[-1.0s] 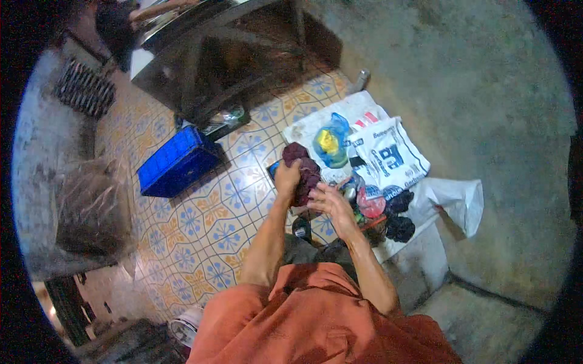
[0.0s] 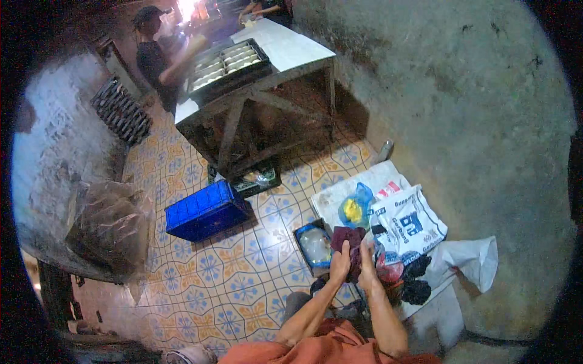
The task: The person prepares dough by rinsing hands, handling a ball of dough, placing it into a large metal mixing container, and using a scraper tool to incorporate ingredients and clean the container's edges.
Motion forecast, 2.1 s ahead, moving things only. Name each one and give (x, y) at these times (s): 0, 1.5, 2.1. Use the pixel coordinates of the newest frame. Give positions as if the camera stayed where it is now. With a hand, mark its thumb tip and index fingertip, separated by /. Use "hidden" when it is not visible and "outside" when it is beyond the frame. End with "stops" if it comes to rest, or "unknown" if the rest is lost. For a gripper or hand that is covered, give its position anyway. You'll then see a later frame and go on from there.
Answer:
maroon cloth rag: (349, 246) (370, 231) (337, 230)
left hand: (348, 240)/(346, 249) (329, 236)/(352, 236) (339, 226)/(357, 230)
right hand: (368, 240)/(363, 239) (372, 240)/(380, 232) (354, 251)/(357, 238)

